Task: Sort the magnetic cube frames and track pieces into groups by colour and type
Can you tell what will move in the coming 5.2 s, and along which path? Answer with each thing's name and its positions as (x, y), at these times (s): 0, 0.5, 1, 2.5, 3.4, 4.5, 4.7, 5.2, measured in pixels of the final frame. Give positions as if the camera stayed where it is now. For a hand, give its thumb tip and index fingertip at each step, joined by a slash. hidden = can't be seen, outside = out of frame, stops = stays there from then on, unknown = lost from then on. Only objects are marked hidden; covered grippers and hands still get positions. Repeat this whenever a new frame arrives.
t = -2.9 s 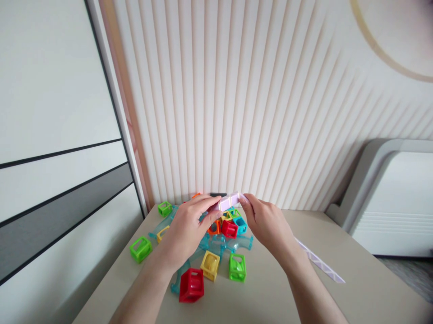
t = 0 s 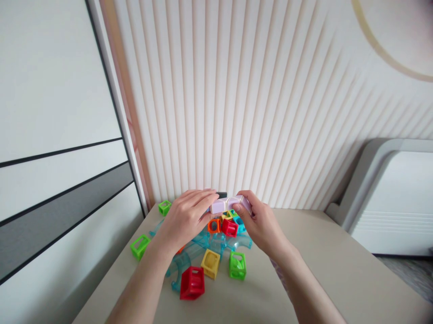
lilac twist snake puzzle: (228, 203) (233, 205) (232, 206) (223, 198) (224, 198) (229, 204) (229, 205) (220, 195)
left hand: (213, 208)/(223, 196) (225, 216)/(227, 204) (231, 213)/(235, 214) (221, 202)/(223, 194) (220, 200)/(222, 194) (214, 206)/(223, 202) (216, 205)/(222, 203) (214, 203)/(223, 192)
right hand: (235, 203)/(235, 200) (242, 204)/(240, 198) (241, 203)/(238, 194) (231, 205)/(234, 219) (234, 201)/(229, 204) (231, 206)/(224, 194) (229, 206)/(228, 202) (229, 208)/(225, 189)

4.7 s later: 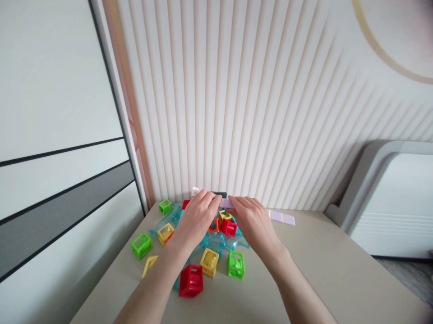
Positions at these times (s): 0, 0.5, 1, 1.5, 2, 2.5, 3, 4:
lilac twist snake puzzle: (227, 203) (219, 194) (221, 199) (223, 194) (215, 198) (219, 205) (220, 203) (217, 197)
left hand: (215, 204)/(221, 202) (213, 202)/(221, 191) (210, 200)/(215, 192) (221, 203)/(222, 188) (218, 205)/(221, 198) (213, 203)/(216, 193) (214, 205)/(219, 200) (208, 201)/(220, 194)
right hand: (228, 205)/(227, 201) (227, 206)/(224, 188) (228, 202)/(229, 201) (236, 198)/(232, 191) (233, 198)/(226, 203) (232, 208)/(226, 204) (229, 210)/(228, 210) (234, 210)/(227, 212)

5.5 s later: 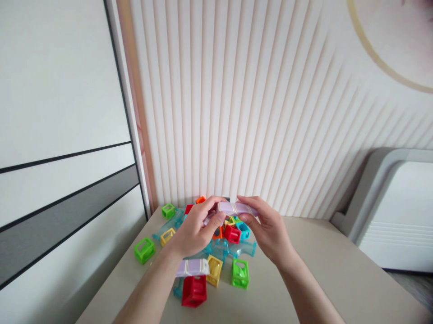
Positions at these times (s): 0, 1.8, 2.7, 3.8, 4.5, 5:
lilac twist snake puzzle: (220, 212) (208, 207) (220, 196) (230, 202) (234, 197) (233, 199)
left hand: (226, 213)/(231, 206) (183, 181)/(182, 185) (202, 187)/(198, 186) (216, 195)/(214, 203) (217, 199)/(220, 194) (226, 215)/(224, 192)
right hand: (241, 213)/(236, 200) (225, 223)/(219, 212) (249, 202)/(247, 183) (238, 209)/(245, 182) (242, 201)/(240, 211) (237, 203)/(233, 196)

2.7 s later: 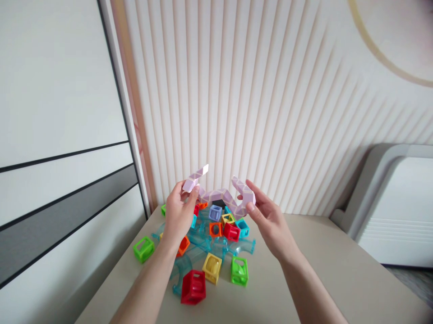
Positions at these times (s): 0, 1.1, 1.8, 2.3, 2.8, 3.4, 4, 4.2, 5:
lilac twist snake puzzle: (219, 194) (228, 200) (232, 195) (231, 197) (236, 201) (225, 205) (212, 208) (210, 202) (205, 200)
left hand: (200, 186)/(196, 185) (214, 193)/(212, 201) (215, 197)/(218, 192) (224, 213)/(222, 190) (219, 210)/(228, 199) (218, 203)/(215, 208) (204, 194)/(204, 198) (205, 196)/(204, 194) (212, 206)/(215, 204)
right hand: (247, 199)/(245, 181) (236, 207)/(243, 180) (240, 199)/(238, 209) (235, 201)/(232, 194) (234, 203)/(233, 197) (230, 208)/(238, 184) (231, 209)/(229, 201) (233, 208)/(231, 202) (237, 207)/(233, 205)

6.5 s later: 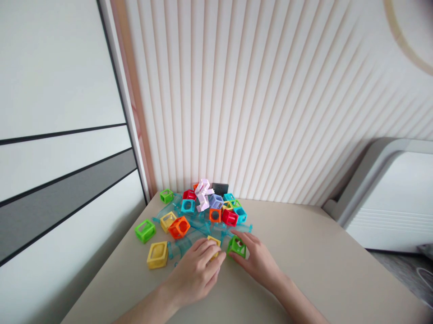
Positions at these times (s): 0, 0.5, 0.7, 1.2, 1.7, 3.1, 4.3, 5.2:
green cube frame: (237, 248) (229, 248) (228, 245) (229, 246) (221, 254) stops
left hand: (216, 266)/(227, 256) (218, 264)/(232, 255) (216, 261)/(230, 254) (219, 265)/(232, 257) (215, 260)/(226, 252) (205, 252)/(216, 241) (208, 254)/(217, 243) (208, 254)/(217, 244)
right hand: (232, 253)/(230, 232) (233, 248)/(229, 234) (231, 251)/(228, 235) (236, 247)/(233, 239) (232, 260)/(224, 251) (238, 245)/(233, 240) (237, 204)/(238, 209) (236, 204)/(237, 202)

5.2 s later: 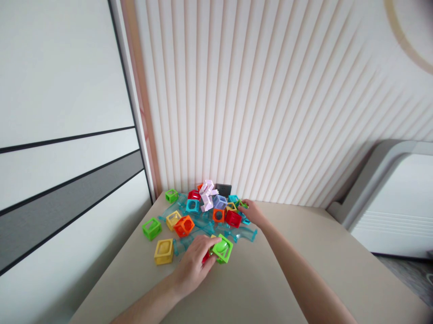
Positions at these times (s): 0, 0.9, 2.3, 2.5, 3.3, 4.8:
green cube frame: (223, 248) (223, 249) (223, 250) (223, 249) (219, 243) (227, 264)
green cube frame: (244, 205) (246, 202) (247, 204) (248, 203) (250, 228) (237, 241)
left hand: (212, 252)/(220, 242) (212, 252)/(220, 242) (212, 252)/(221, 243) (212, 252)/(221, 243) (209, 248)/(216, 236) (212, 259)/(222, 262)
right hand: (239, 204)/(240, 202) (249, 201)/(246, 199) (251, 202)/(249, 201) (248, 203)/(247, 198) (243, 235)/(253, 219) (245, 246)/(244, 231)

